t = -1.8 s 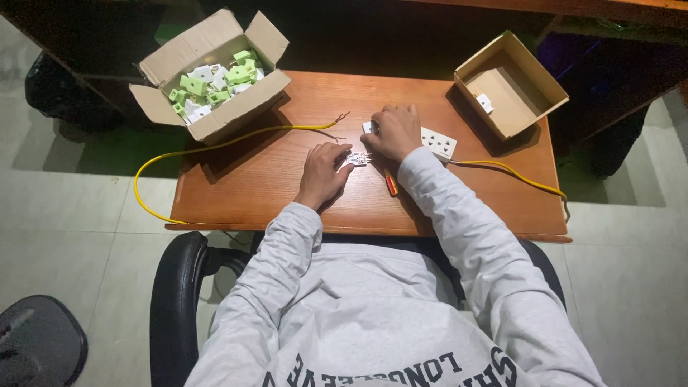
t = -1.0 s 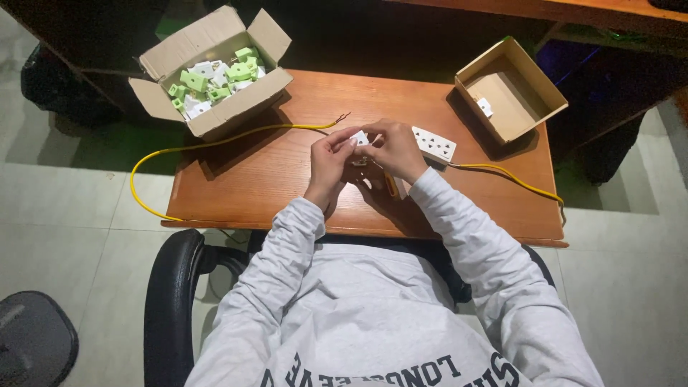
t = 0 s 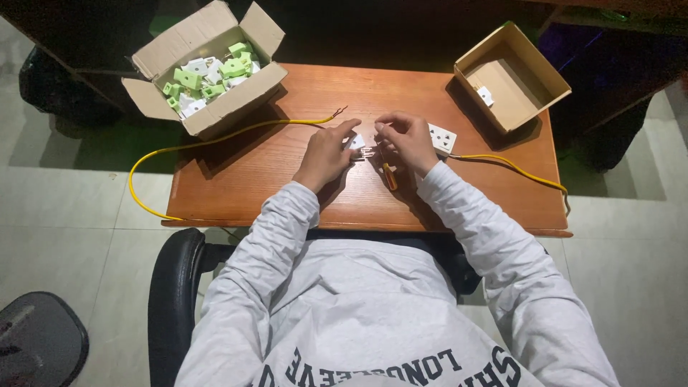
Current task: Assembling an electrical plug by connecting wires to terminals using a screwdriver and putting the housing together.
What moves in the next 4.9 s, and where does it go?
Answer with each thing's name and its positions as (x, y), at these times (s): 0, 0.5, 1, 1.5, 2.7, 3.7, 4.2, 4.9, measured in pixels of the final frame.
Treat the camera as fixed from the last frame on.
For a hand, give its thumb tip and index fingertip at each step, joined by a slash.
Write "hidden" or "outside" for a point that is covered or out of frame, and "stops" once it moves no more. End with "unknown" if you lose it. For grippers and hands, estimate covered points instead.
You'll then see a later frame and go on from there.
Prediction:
white two-pin plug: (358, 155) (360, 153) (361, 154) (362, 152) (345, 145) (350, 147) (360, 150) (353, 151)
left hand: (352, 154)/(359, 122) (352, 163)/(362, 135) (355, 166)/(367, 140) (363, 161)/(366, 141) (348, 149)/(343, 137) (351, 150)/(351, 139) (362, 155)/(362, 143) (354, 152)/(358, 146)
right hand: (375, 126)/(374, 120) (380, 133)/(378, 124) (363, 160)/(370, 155) (369, 158)/(370, 144) (359, 188)/(359, 176) (367, 158)/(371, 154) (365, 148)/(369, 135) (369, 155)/(362, 131)

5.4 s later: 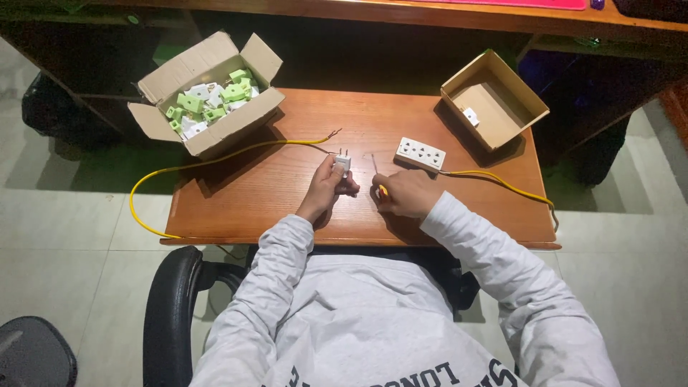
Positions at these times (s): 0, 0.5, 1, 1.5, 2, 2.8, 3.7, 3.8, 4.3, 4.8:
red and yellow screwdriver: (381, 187) (375, 157) (364, 166) (363, 164) (364, 164) (373, 164) stops
left hand: (342, 164)/(348, 165) (353, 170)/(351, 161) stops
right hand: (380, 205)/(375, 187) (382, 165)/(374, 157) (373, 175)/(371, 170) (371, 174)/(373, 170) (372, 173)/(375, 170) (374, 170)/(385, 165) (373, 174)/(383, 152) (376, 169)/(385, 165) stops

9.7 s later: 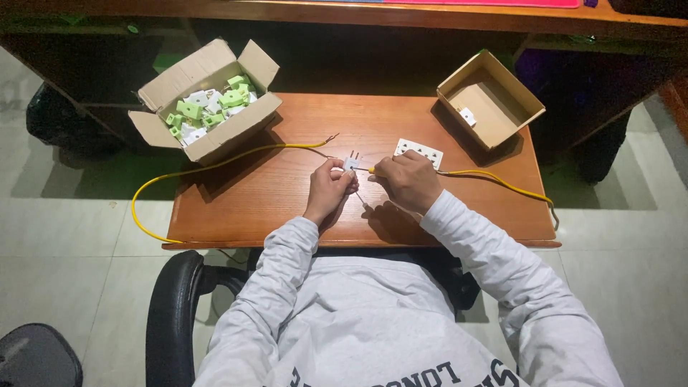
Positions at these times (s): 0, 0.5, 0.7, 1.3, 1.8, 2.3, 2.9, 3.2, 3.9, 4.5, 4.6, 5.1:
white two-pin plug: (350, 164) (352, 164) (352, 165) (351, 165) (351, 165) (350, 164) (349, 163) (332, 156) (353, 169) (476, 73) (480, 83) (471, 105)
red and yellow screwdriver: (372, 170) (373, 171) (374, 171) (370, 173) (378, 170) (372, 171) (373, 172) (373, 186) stops
left hand: (354, 174)/(351, 167) (353, 174)/(351, 167) (352, 175)/(350, 167) (351, 174)/(349, 167) (352, 174)/(349, 167) (353, 174)/(349, 167) (350, 172)/(347, 164) (331, 162)/(329, 156) (353, 176)/(348, 167) (350, 173)/(352, 164) stops
right hand: (371, 175)/(379, 171) (369, 176)/(383, 172) (369, 177)/(385, 174) (368, 179)/(377, 176) (373, 174)/(389, 168) (369, 177)/(379, 173) (373, 176)/(381, 178) (379, 192)/(378, 186) (359, 176)/(354, 156) (475, 85)/(488, 76) (477, 89)/(495, 85) (477, 106)/(486, 100)

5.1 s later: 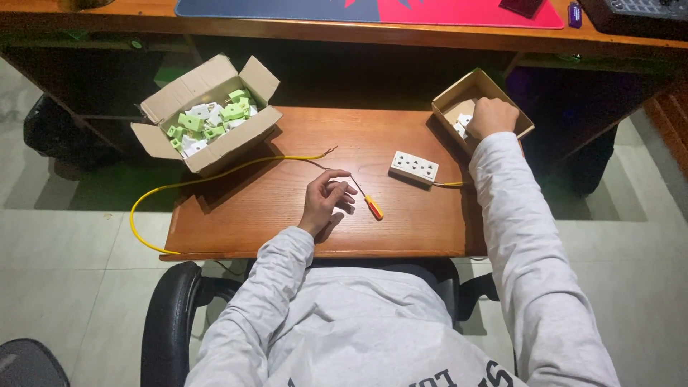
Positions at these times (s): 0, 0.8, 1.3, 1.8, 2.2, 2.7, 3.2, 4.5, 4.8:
red and yellow screwdriver: (369, 200) (369, 200) (372, 199) (370, 198) (383, 195) (390, 176) (385, 181) (381, 178) (381, 178)
green two-pin plug: hidden hidden hidden (270, 97) (345, 166) (340, 172) (356, 171) stops
left hand: (346, 183)/(350, 175) (308, 151)/(304, 139) (241, 110)/(238, 106) (271, 99)/(271, 85) (338, 164)/(346, 150) (349, 176)/(352, 164) (358, 178)/(359, 171) (363, 183)/(357, 180) (364, 183)/(358, 179)
right hand: (471, 121)/(479, 115) (402, 178)/(407, 175) (373, 228)/(369, 213) (375, 224)/(372, 214) (393, 199)/(392, 193) (397, 182)/(390, 177) (392, 186)/(385, 181) (382, 177)/(389, 177) (382, 175)/(390, 177)

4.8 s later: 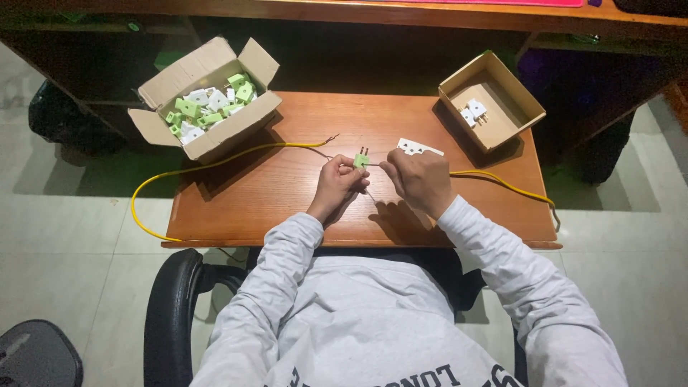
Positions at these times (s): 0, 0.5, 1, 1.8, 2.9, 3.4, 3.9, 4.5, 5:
right hand: (384, 163)/(393, 165) (383, 159)/(375, 147) (379, 161)/(384, 160) (384, 161)/(381, 151) (382, 165)/(371, 148) (382, 167)/(368, 147) (382, 169)/(367, 146) (381, 165)/(376, 153) (384, 164)/(373, 149)

